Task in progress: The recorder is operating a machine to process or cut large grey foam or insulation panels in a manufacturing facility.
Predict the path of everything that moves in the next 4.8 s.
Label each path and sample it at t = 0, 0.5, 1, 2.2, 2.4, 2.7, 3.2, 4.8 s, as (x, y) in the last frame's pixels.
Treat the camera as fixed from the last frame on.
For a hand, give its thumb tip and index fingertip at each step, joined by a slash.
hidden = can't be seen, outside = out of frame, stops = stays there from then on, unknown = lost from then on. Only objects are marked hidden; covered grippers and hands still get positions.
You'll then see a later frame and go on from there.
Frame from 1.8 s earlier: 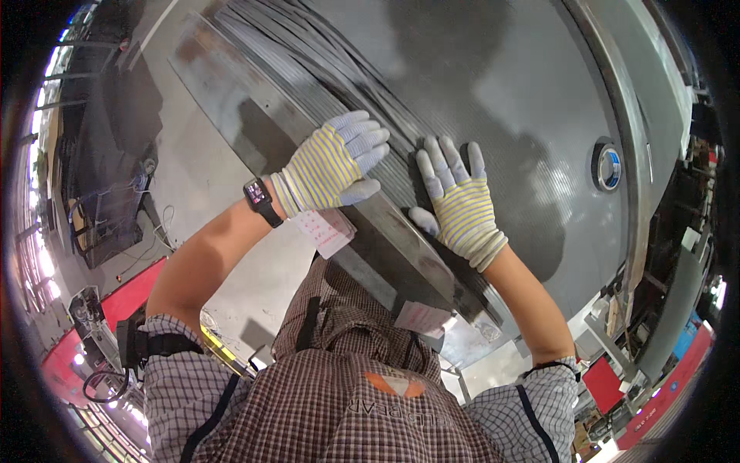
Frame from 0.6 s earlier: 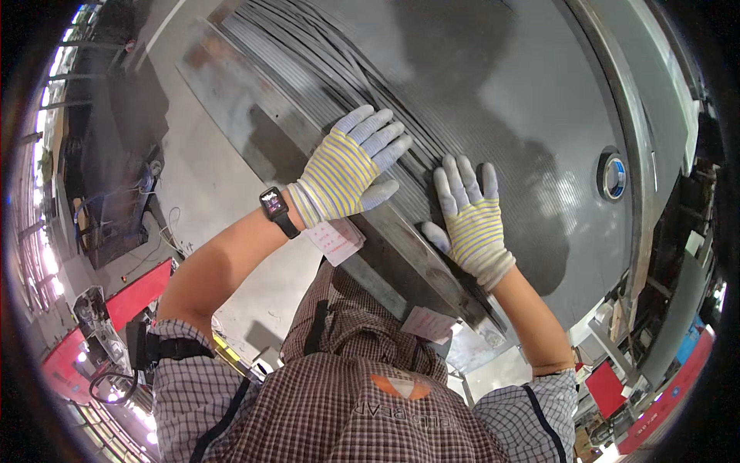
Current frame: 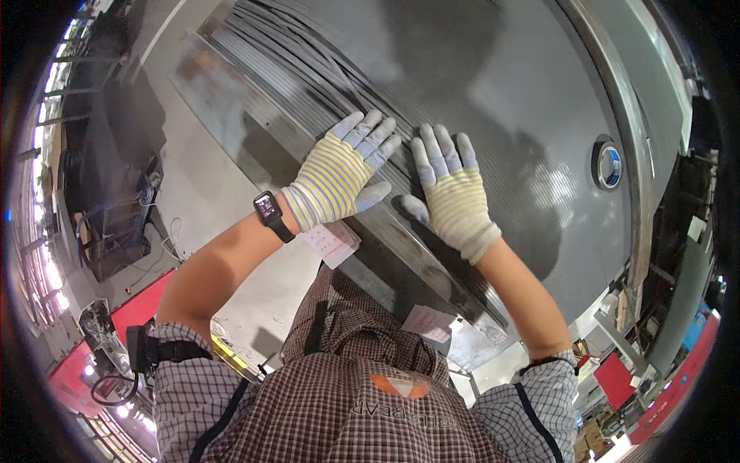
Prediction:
wide bundle of grey foam strips: (395, 168) (390, 154) (378, 131) (332, 116) (333, 107) (341, 107) (343, 109) (400, 162)
left hand: (382, 187)/(395, 138) (384, 187)/(397, 139) (350, 110)/(353, 76) (318, 79)/(312, 43) (317, 92)/(316, 51) (328, 89)/(324, 44) (313, 71)/(307, 38) unknown
right hand: (404, 203)/(421, 139) (389, 186)/(408, 119) (387, 178)/(409, 113) (336, 141)/(350, 79) (332, 143)/(347, 84) (334, 143)/(351, 83) (339, 150)/(356, 88) (425, 229)/(452, 178)

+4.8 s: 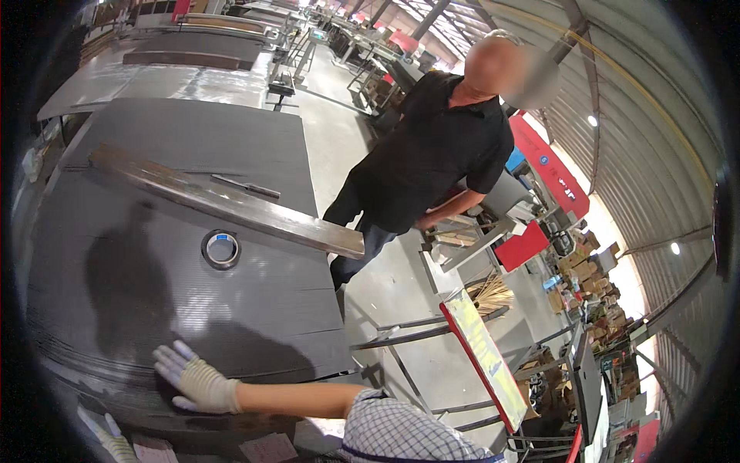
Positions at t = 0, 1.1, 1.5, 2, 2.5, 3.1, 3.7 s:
long knife with brown handle: (247, 188) (247, 188) (247, 188) (247, 188) (247, 188) (234, 181) (338, 302)
right hand: (180, 401)/(161, 361) (311, 398)/(292, 370) (353, 393)/(335, 374) (379, 360)/(366, 349) (313, 218)/(307, 210) (254, 194)/(246, 184) (342, 309)/(338, 308)

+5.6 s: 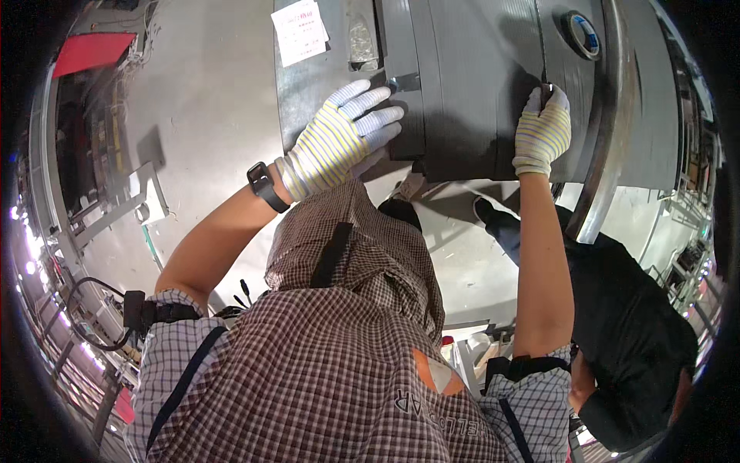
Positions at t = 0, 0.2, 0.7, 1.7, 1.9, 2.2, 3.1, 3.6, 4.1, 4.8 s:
long knife with brown handle: (545, 76) (544, 76) (545, 78) (552, 88) (534, 85) (545, 74) (505, 176) (501, 179) (497, 178) (490, 177)
left hand: (374, 151)/(399, 126) (376, 152)/(403, 127) (389, 151)/(413, 126) (467, 94)/(488, 51) (478, 73)/(489, 25) (478, 72)/(488, 24) unknown
right hand: (536, 88)/(547, 88) (537, 87)/(546, 88) (537, 90)/(547, 89) (538, 91)/(551, 89) (522, 91)/(535, 87) (533, 106)/(546, 89) (505, 219)/(515, 194) (501, 221)/(512, 195) (499, 221)/(508, 197) (494, 220)/(502, 193)

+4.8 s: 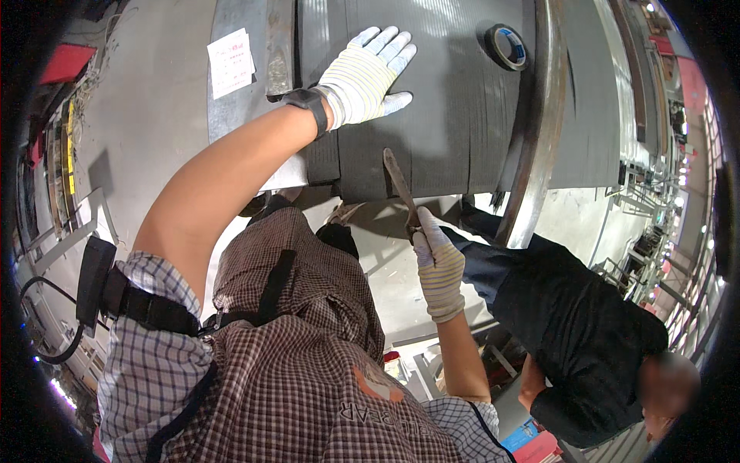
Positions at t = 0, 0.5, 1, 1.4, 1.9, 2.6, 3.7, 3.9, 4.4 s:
long knife with brown handle: (405, 194) (398, 194) (393, 195) (387, 195) hidden hidden hidden hidden (366, 207)
right hand: (416, 235)/(424, 209) (413, 235)/(419, 207) (408, 236)/(413, 208) (404, 253)/(413, 208) (366, 190)/(380, 168) (357, 183)/(368, 167) (366, 228)/(375, 229) (361, 224)/(373, 226) (357, 214)/(371, 217)

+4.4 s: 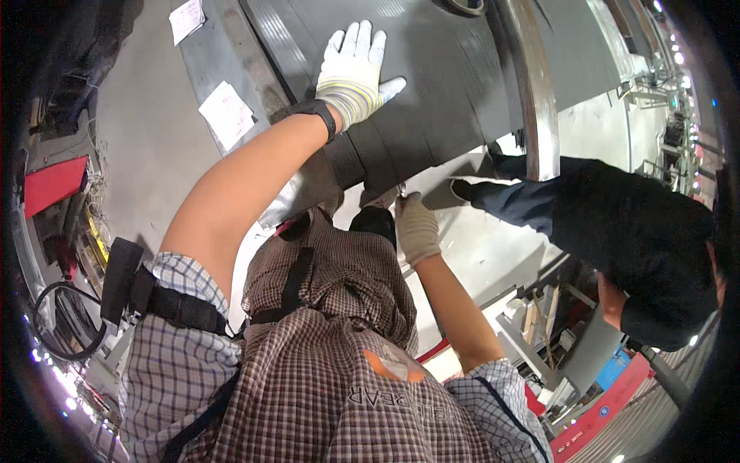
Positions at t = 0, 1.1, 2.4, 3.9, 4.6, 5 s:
long knife with brown handle: (401, 191) (445, 43) stops
wide bundle of grey foam strips: (308, 56) (308, 56) (344, 109) (304, 22) (302, 27) (321, 75)
loose bunch of thin grey foam strips: hidden hidden hidden (408, 68) outside outside
left hand: (397, 80)/(381, 33) (366, 138)/(369, 89) (361, 138)/(367, 113) outside (340, 69)/(322, 50) outside
right hand: (396, 200)/(410, 198) (430, 188)/(432, 186) (390, 208)/(383, 203) (428, 335)/(432, 321) (451, 158)/(468, 138) (366, 135)/(386, 121)

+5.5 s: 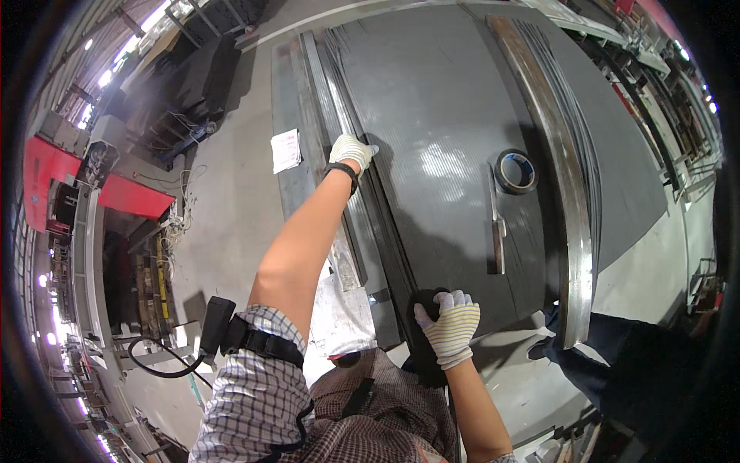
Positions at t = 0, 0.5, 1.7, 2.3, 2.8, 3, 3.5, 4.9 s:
wide bundle of grey foam strips: (378, 208) (378, 208) (378, 208) (378, 208) (378, 208) (378, 208) (378, 208) (396, 234)
single thin grey foam strip: (372, 162) (373, 163) (462, 182) (459, 230) (473, 299) (470, 305) (540, 249) (622, 201)
left hand: (373, 147)/(363, 158) (378, 146)/(357, 150) (422, 93)/(445, 98) (454, 256)/(450, 219) (459, 256)/(451, 216) (453, 242)/(441, 212) (607, 193)/(595, 171) (426, 344)/(413, 330)
right hand: (421, 307)/(438, 299) (418, 305)/(437, 299) (420, 300)/(437, 296) (436, 300)/(443, 302) (450, 382)/(445, 374) (462, 409)/(464, 389) (448, 422)/(454, 414) (435, 338)/(430, 330)

